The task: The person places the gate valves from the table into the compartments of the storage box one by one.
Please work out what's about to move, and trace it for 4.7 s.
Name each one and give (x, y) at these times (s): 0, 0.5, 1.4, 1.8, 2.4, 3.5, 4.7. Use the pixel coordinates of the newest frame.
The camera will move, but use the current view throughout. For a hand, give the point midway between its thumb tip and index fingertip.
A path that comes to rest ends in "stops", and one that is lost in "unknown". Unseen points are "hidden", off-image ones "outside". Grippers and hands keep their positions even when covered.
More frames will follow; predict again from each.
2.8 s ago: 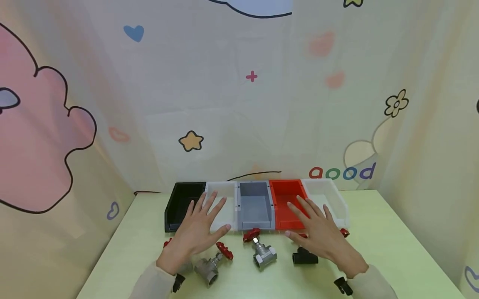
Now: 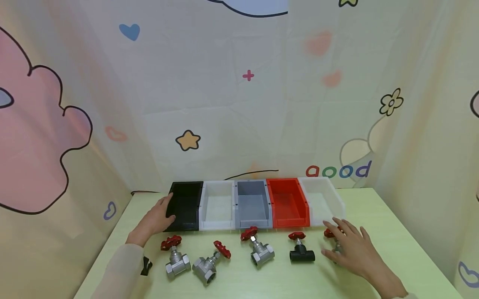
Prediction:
right hand: (320, 231) (322, 239) (328, 250) (328, 253) (330, 253) (331, 252) (332, 248)

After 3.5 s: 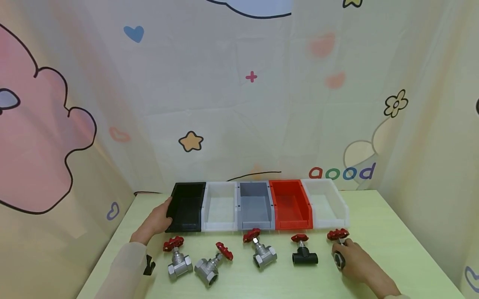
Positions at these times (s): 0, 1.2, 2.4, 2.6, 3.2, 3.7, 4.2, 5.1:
silver gate valve with red handwheel: (341, 248) (341, 245) (339, 225) (338, 221) (337, 210) (336, 202) (332, 198) (327, 198)
right hand: (335, 254) (335, 251) (334, 234) (334, 230) (332, 219) (330, 212) (327, 207) (322, 206)

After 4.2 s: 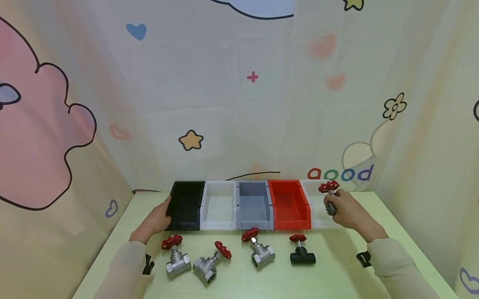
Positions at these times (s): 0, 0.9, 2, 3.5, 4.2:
silver gate valve with red handwheel: (331, 199) (325, 198) (320, 201) (318, 204) (317, 205)
right hand: (325, 207) (320, 206) (315, 208) stops

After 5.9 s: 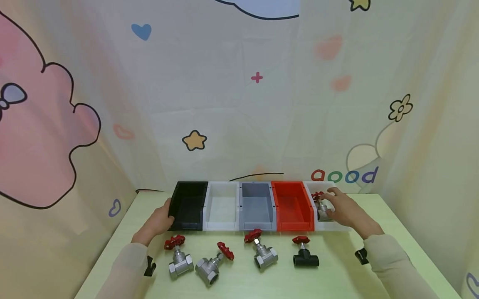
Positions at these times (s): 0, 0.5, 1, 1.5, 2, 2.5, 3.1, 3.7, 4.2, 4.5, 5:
right hand: (318, 201) (315, 202) (308, 214) (304, 228) (301, 237) (299, 246) (300, 251) stops

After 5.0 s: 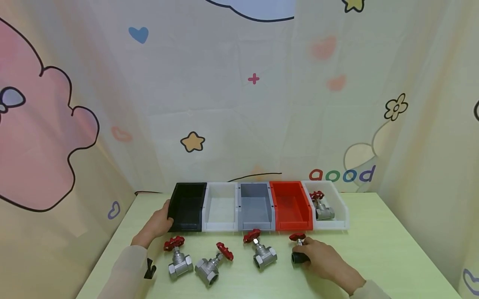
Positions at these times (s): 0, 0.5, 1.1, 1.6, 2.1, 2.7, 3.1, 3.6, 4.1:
black gate valve with red handwheel: (300, 249) (303, 245) (305, 233) (307, 222) (307, 216) (304, 209) (302, 205) (300, 202) (297, 200)
right hand: (298, 252) (300, 247) (302, 236) (304, 228) (303, 222) (302, 215) (298, 212) (297, 208) (294, 206)

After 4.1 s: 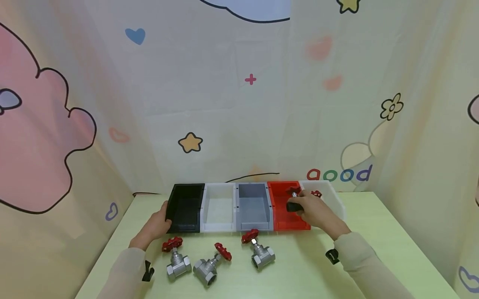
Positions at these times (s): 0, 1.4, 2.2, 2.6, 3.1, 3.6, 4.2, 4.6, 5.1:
black gate valve with red handwheel: (295, 200) (286, 206) (284, 208) stops
right hand: (292, 206) (283, 209) (282, 209) (282, 208) (281, 209) (282, 208) (282, 204) stops

